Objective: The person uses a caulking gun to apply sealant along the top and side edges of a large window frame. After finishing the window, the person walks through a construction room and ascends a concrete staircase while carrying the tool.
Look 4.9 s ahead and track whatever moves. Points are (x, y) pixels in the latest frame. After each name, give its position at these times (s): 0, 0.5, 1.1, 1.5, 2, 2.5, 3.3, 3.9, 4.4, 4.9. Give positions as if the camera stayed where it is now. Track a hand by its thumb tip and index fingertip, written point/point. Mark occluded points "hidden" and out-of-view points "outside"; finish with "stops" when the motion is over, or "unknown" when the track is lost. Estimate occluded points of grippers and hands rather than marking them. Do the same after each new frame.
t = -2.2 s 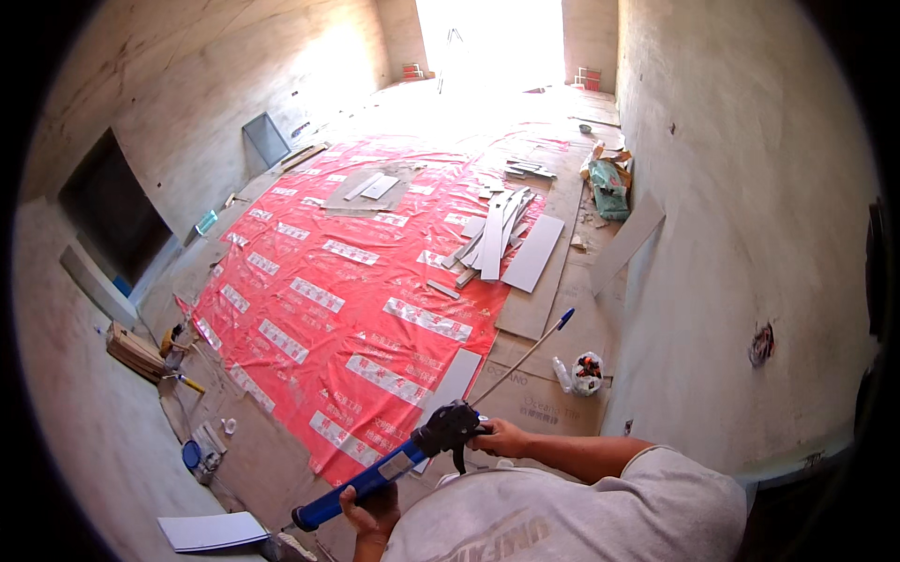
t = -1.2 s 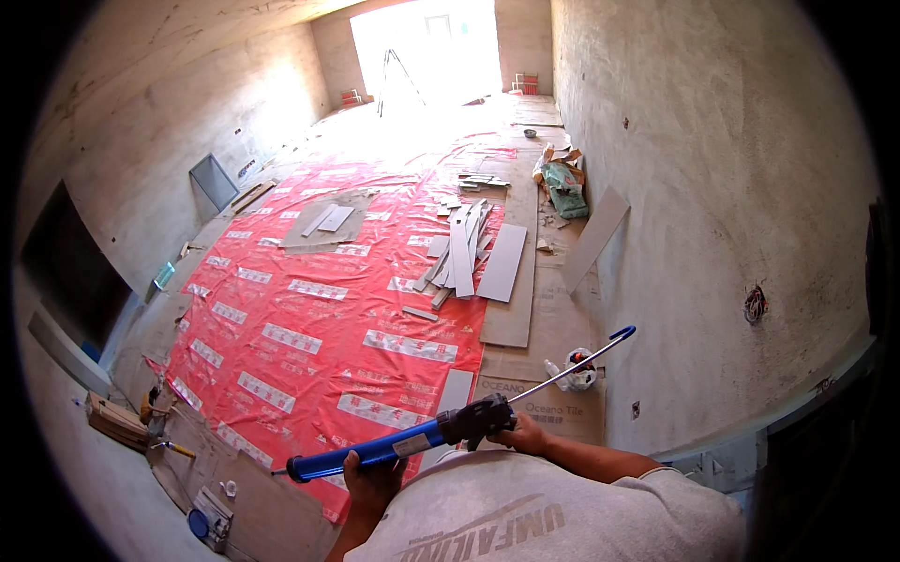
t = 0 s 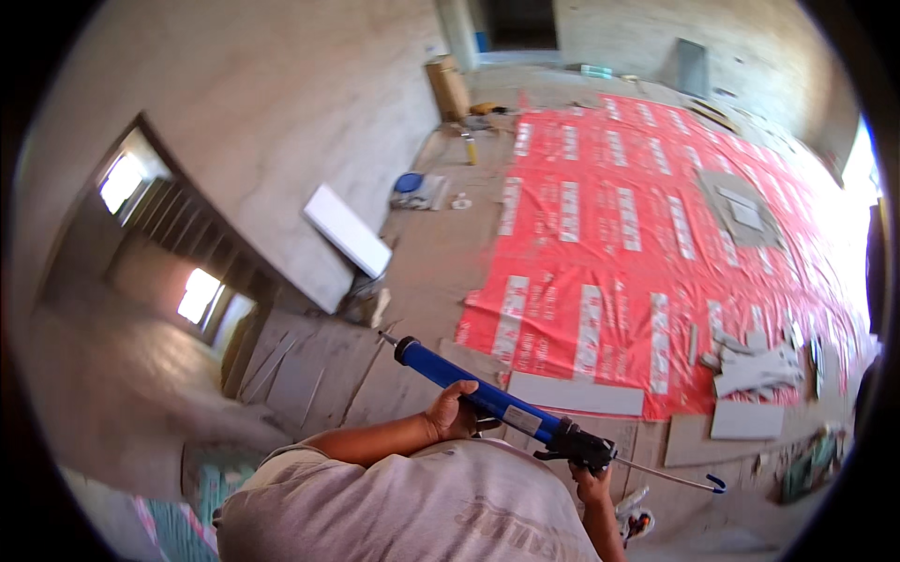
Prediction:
blue caulking gun: (523, 416) (452, 418) (321, 407) (298, 404) (283, 390) (299, 378) (297, 373) (301, 378) stops
left hand: (475, 384)/(496, 387) (392, 405)/(420, 401) (280, 397)/(306, 393) (254, 405)/(275, 400) (251, 403)/(268, 394) (263, 389)/(278, 383) (264, 385)/(278, 378) (267, 391)/(283, 385) stops
right hand: (570, 465)/(572, 452) (524, 449)/(519, 440) (371, 433)/(363, 419) (361, 410)/(353, 397) (336, 375)/(324, 366) (355, 361)/(346, 354) (349, 355)/(340, 348) (354, 358)/(345, 352) stops

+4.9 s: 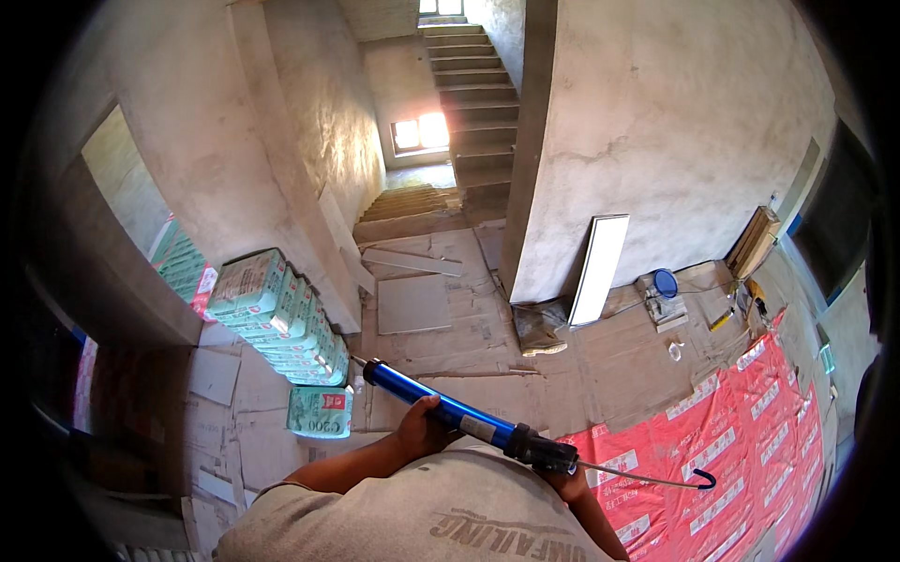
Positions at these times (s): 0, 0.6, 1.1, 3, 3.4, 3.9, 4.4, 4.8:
blue caulking gun: (478, 424) (486, 428) (493, 429) (397, 281) (419, 251) (414, 218) (401, 179) (404, 164)
left hand: (437, 398)/(453, 400) (446, 400)/(463, 401) (456, 399)/(472, 403) (368, 265)/(383, 274) (387, 240)/(396, 245) (393, 214)/(406, 220) (389, 181)/(401, 193) (394, 169)/(405, 180)
right hand: (535, 471)/(536, 458) (539, 479)/(541, 462) (537, 484)/(543, 467) (448, 305)/(446, 299) (467, 262)/(465, 258) (470, 210)/(468, 204) (438, 168)/(438, 168) (434, 152)/(435, 153)

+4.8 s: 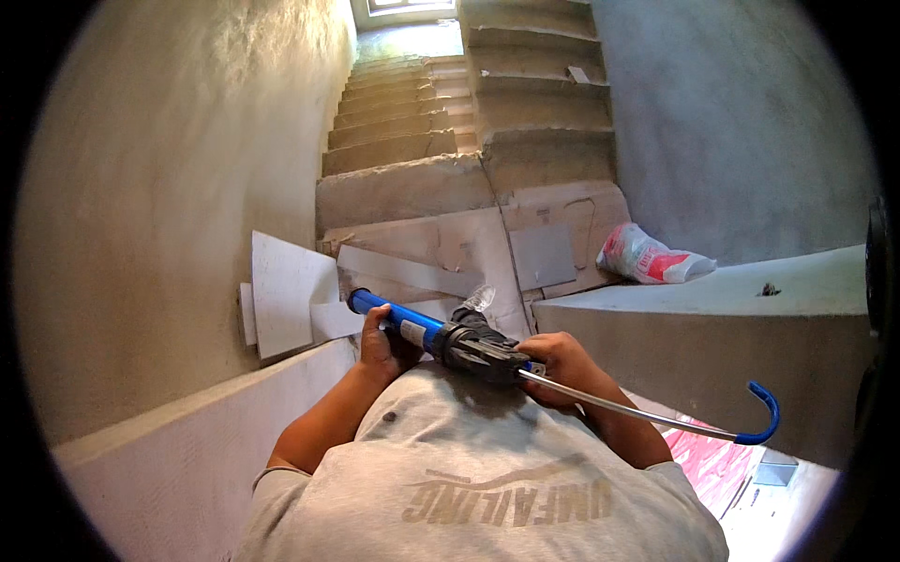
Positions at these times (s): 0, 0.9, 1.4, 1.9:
blue caulking gun: (418, 329) (405, 90) (417, 107) (455, 37)
left hand: (387, 305)/(412, 308) (424, 96)/(414, 84) (437, 107)/(430, 107) (470, 41)/(462, 41)
right hand: (518, 378)/(517, 362) (594, 180)/(586, 185) (601, 232)/(597, 236) (607, 111)/(607, 120)

